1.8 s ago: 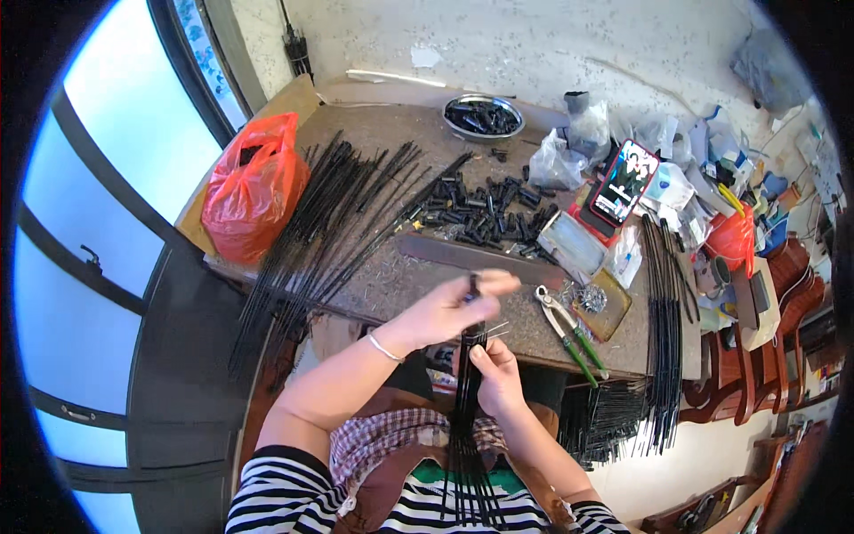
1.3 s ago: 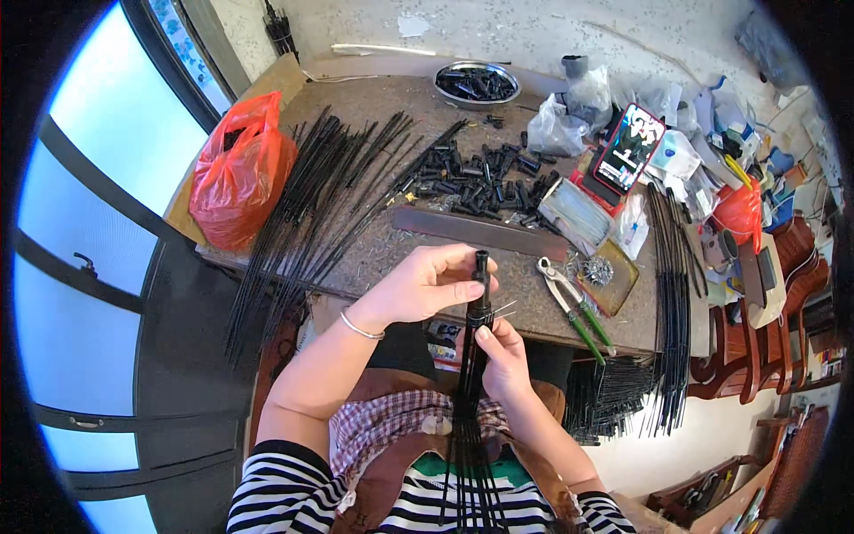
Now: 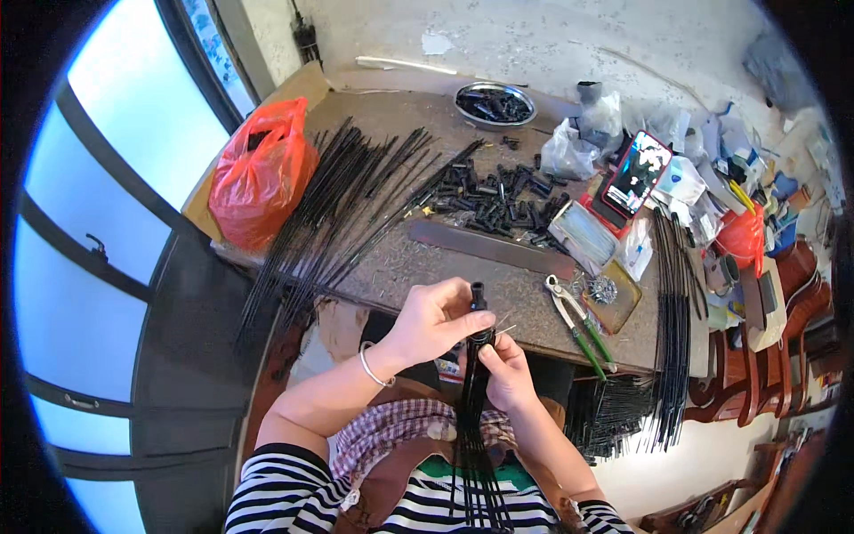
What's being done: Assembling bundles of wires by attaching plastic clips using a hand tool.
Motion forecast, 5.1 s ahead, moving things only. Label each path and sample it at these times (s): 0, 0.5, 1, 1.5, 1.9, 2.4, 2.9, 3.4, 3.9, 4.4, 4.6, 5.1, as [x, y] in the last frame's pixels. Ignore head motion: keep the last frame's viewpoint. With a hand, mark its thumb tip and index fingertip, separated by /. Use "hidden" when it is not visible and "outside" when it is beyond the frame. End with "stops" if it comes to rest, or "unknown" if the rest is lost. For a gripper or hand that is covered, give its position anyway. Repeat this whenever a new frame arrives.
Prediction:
bundle of black wire ribs: [471, 407] [424, 409] [471, 424] [506, 323] [490, 343] [501, 316] [516, 292] [511, 348] [409, 300] [418, 313] [382, 260] [456, 222]
green-handled pincers: [575, 322] [575, 322] [575, 322] [575, 322] [575, 322] [575, 322] [575, 322] [565, 321] [547, 344] [506, 371] [484, 334] [481, 349]
long black plastic sleeve clip: [479, 307] [473, 328] [479, 390] [537, 301] [506, 353] [506, 273] [524, 271] [524, 350] [430, 277] [441, 300] [386, 244] [446, 202]
left hand: [490, 331]/[487, 317] [463, 370]/[464, 341] [470, 395]/[468, 387] [536, 355]/[529, 324] [514, 400]/[527, 370] [523, 336]/[524, 319] [551, 339]/[546, 323] [550, 392]/[547, 350] [488, 422]/[460, 259] [498, 426]/[490, 283] [494, 378]/[464, 262] [548, 327]/[514, 254]
right hand: [494, 360]/[495, 363] [476, 370]/[471, 358] [489, 402]/[478, 392] [527, 356]/[535, 351] [516, 391]/[532, 381] [518, 330]/[530, 320] [542, 346]/[559, 329] [594, 397]/[597, 366] [565, 470]/[587, 465] [510, 488]/[513, 454] [569, 414]/[588, 375] [594, 399]/[605, 360]

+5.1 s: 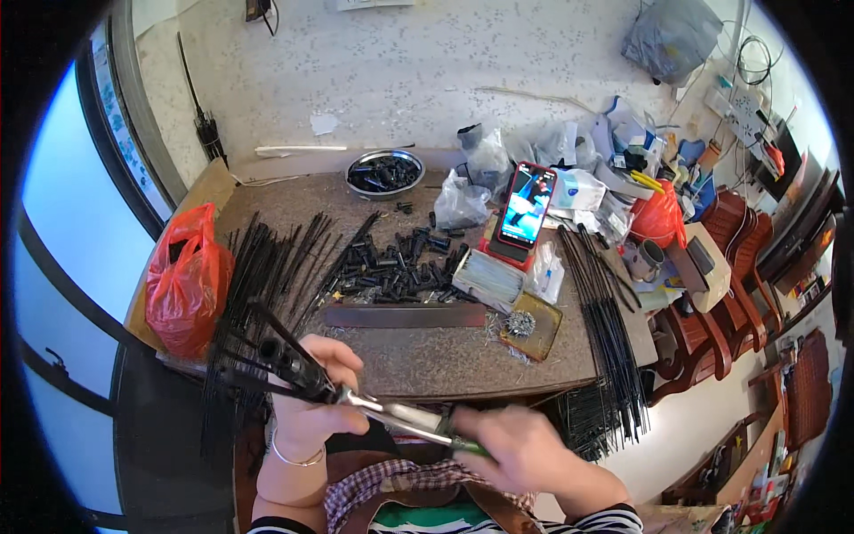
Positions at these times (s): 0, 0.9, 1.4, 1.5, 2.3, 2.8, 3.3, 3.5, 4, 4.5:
bundle of black wire ribs: [296, 374] [278, 409] [261, 440] [253, 439] [253, 433] [260, 428] [233, 427] [270, 407] [291, 391] [306, 384]
green-handled pincers: [411, 422] [407, 437] [382, 473] [385, 469] [419, 412] [411, 442] [382, 452] [389, 468] [409, 459] [414, 457]
long black plastic sleeve clip: [286, 360] [281, 395] [266, 418] [250, 416] [262, 425] [264, 411] [236, 413] [283, 393] [304, 378] [321, 373]
left hand: [380, 437]/[355, 379] [363, 490]/[328, 421] [334, 499]/[305, 463] [333, 504]/[305, 461] [307, 476]/[293, 460] [304, 472]/[302, 444] [269, 475]/[285, 417] [302, 461]/[320, 411] [341, 420]/[349, 408] [368, 422]/[363, 400]
right hand: [476, 466]/[474, 436] [455, 492]/[446, 465] [397, 532]/[380, 514] [392, 524]/[386, 509] [460, 521]/[458, 494] [492, 501]/[481, 502] [477, 515]/[458, 504] [443, 527]/[432, 524] [445, 490]/[440, 456] [437, 508]/[428, 498]

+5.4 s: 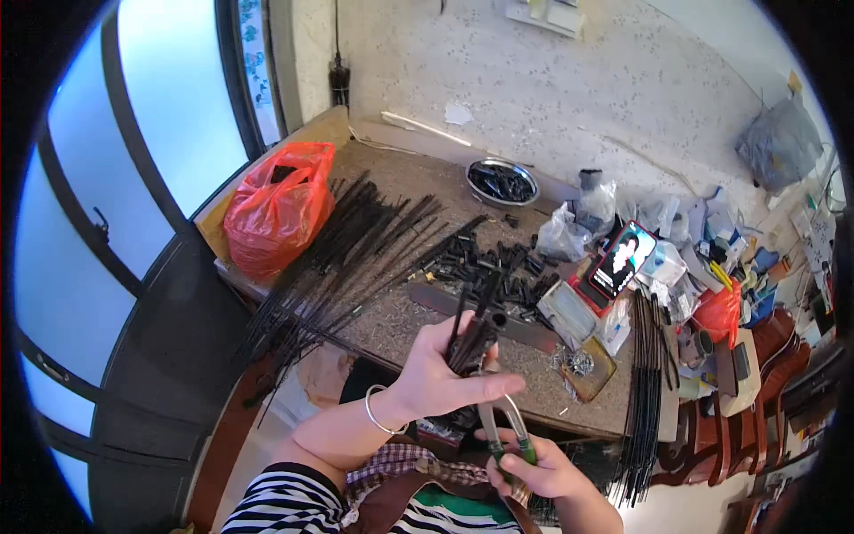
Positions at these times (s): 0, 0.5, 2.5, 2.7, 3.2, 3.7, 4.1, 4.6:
bundle of black wire ribs: [471, 342] [524, 304] [512, 387] [520, 378] [437, 333] [456, 363] [461, 363] [425, 374]
green-handled pincers: [503, 425] [589, 318] [617, 362] [622, 418] [507, 420] [511, 436] [525, 426] [500, 426]
long black plastic sleeve clip: [490, 330] [529, 305] [531, 381] [534, 370] [441, 314] [471, 354] [482, 362] [440, 361]
left hand: [522, 407]/[495, 373] [570, 357]/[556, 316] [552, 444]/[549, 374] [551, 422]/[535, 359] [475, 418]/[477, 309] [504, 418]/[485, 390] [504, 410]/[483, 383] [494, 424]/[467, 400]
right hand: [510, 474]/[488, 454] [606, 353]/[612, 348] [532, 415]/[556, 400] [533, 409]/[560, 405] [516, 471]/[505, 461] [518, 485]/[489, 460] [534, 464]/[532, 430] [488, 475]/[490, 440]

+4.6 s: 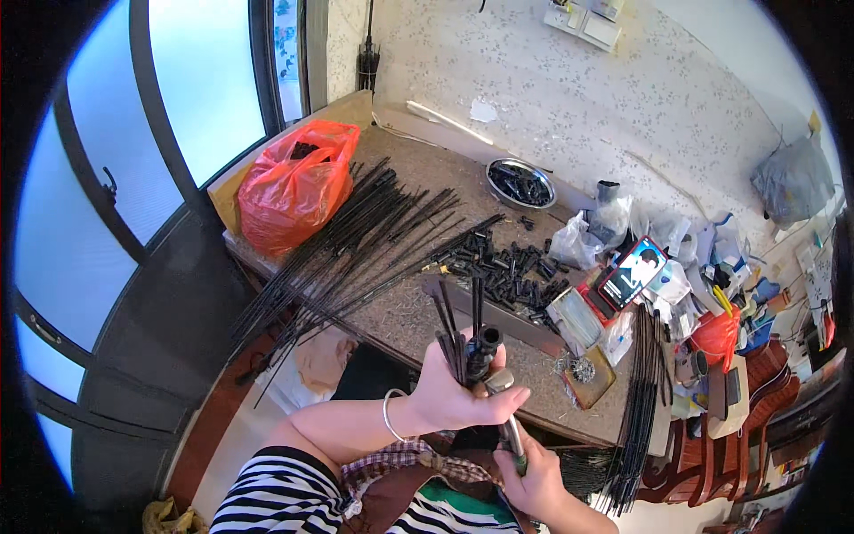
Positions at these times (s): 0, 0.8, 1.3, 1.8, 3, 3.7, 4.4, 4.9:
bundle of black wire ribs: [467, 358] [491, 367] [572, 394] [538, 404] [621, 326] [570, 401] [566, 396] [574, 376]
green-handled pincers: [510, 425] [560, 372] [554, 361] stops
long black plastic sleeve clip: [484, 346] [498, 375] [419, 330] hidden hidden hidden hidden hidden
short black plastic cap clip: hidden hidden hidden hidden [560, 223] [591, 369] [582, 357] [594, 357]
left hand: [531, 413]/[507, 388] [533, 423]/[517, 406] [433, 341]/[444, 361] [497, 422]/[474, 417] [563, 237]/[564, 234] [588, 376]/[596, 369] [583, 368]/[587, 357] [590, 366]/[594, 366]
right hand: [507, 470]/[514, 433] [572, 419]/[593, 409] [705, 427]/[698, 393] [598, 403]/[605, 390] [659, 326]/[656, 318] [598, 398]/[604, 384] [591, 397]/[596, 384] [601, 379]/[600, 362]

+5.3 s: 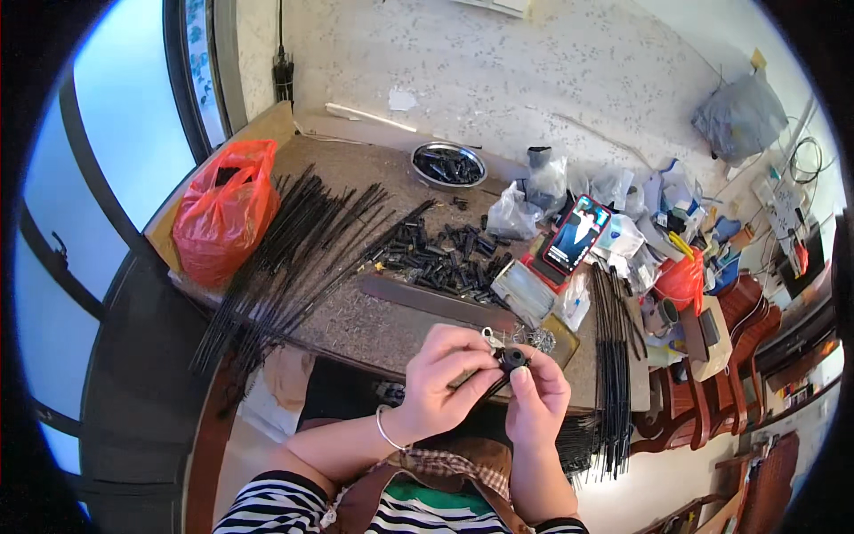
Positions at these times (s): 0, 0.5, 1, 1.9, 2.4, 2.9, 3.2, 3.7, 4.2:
bundle of black wire ribs: [491, 384] [475, 406] [490, 428] [465, 397] [392, 382] [382, 387] [358, 403] [372, 390] [394, 382]
green-handled pincers: [494, 339] [494, 339] [494, 339] [501, 366] [478, 396] [457, 423] [475, 436] [470, 436] [465, 422]
short black plastic cap clip: [511, 359] [495, 397] [496, 398] [467, 386] [396, 366] [384, 374] [365, 397] [379, 381] [394, 371]
left hand: [502, 386]/[498, 376] [516, 423]/[505, 392] [502, 418]/[516, 417] [501, 410]/[510, 404] [399, 350]/[440, 333] [426, 385]/[440, 362] [407, 411]/[417, 388] [430, 454]/[423, 379] [456, 431]/[441, 378]
right hand: [526, 386]/[525, 362] [517, 418]/[519, 409] [507, 429]/[548, 371] [530, 426]/[528, 405] [525, 468]/[538, 455] [464, 480]/[462, 462] [461, 511]/[451, 493] [458, 499]/[451, 494] [460, 479]/[450, 448]

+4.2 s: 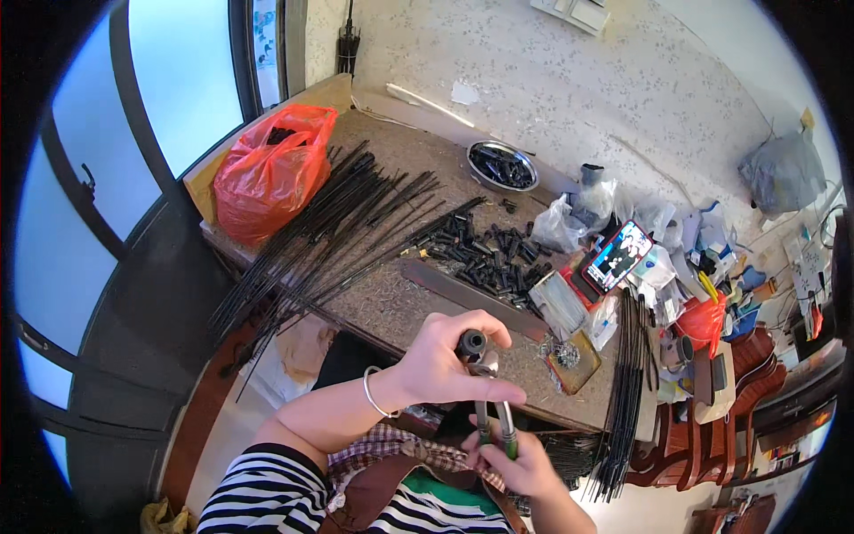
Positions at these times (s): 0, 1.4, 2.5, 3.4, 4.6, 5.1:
bundle of black wire ribs: [468, 355] [547, 335] [528, 400] [480, 350] [563, 336] [613, 377]
green-handled pincers: [494, 411] [602, 327] [619, 330] [517, 413] [530, 348] [524, 363]
short black plastic cap clip: [471, 343] [548, 329] [535, 394] [483, 344] [565, 328] hidden
left hand: [523, 411]/[516, 357] [582, 366]/[581, 335] [570, 435]/[591, 362] [530, 375]/[515, 356] [602, 360]/[589, 309] [590, 268]/[587, 230]
right hand: [497, 465]/[490, 432] [609, 350]/[618, 340] [561, 407]/[587, 377] [525, 455]/[523, 428] [561, 391]/[582, 372] [609, 405]/[631, 372]

